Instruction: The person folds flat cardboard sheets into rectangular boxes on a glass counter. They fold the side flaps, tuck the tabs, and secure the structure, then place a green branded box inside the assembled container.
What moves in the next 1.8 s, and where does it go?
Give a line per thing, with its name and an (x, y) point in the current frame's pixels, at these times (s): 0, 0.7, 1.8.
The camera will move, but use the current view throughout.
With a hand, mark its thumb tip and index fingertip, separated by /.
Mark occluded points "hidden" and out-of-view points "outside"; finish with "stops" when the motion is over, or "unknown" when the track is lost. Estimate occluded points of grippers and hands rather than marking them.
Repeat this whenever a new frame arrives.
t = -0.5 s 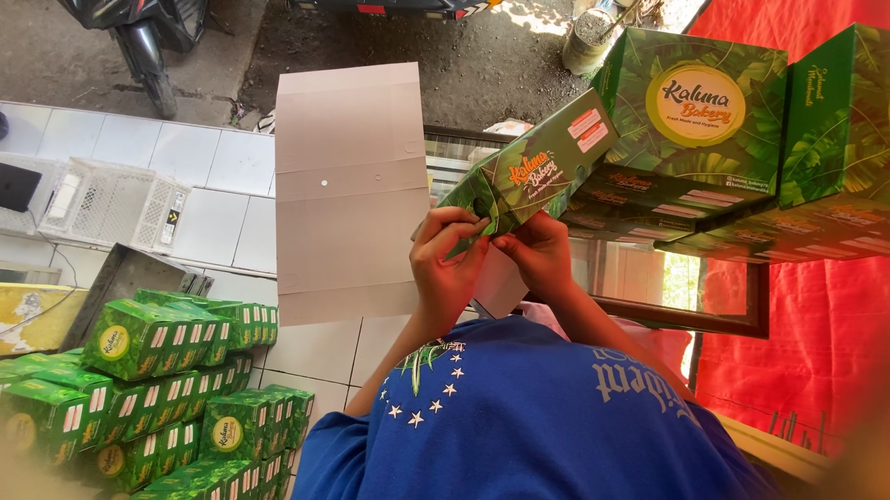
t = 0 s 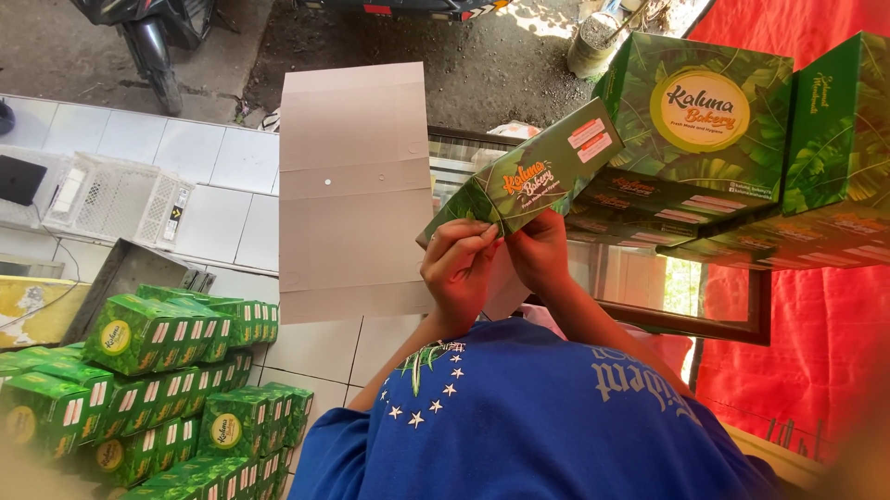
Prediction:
green Kaluna Bakery box: (526, 181) (544, 195) (438, 197)
left hand: (500, 234)/(493, 230) (486, 239)/(441, 172) (369, 234)/(338, 188)
right hand: (505, 221)/(502, 207) (468, 232)/(472, 208) (511, 161)/(496, 128)

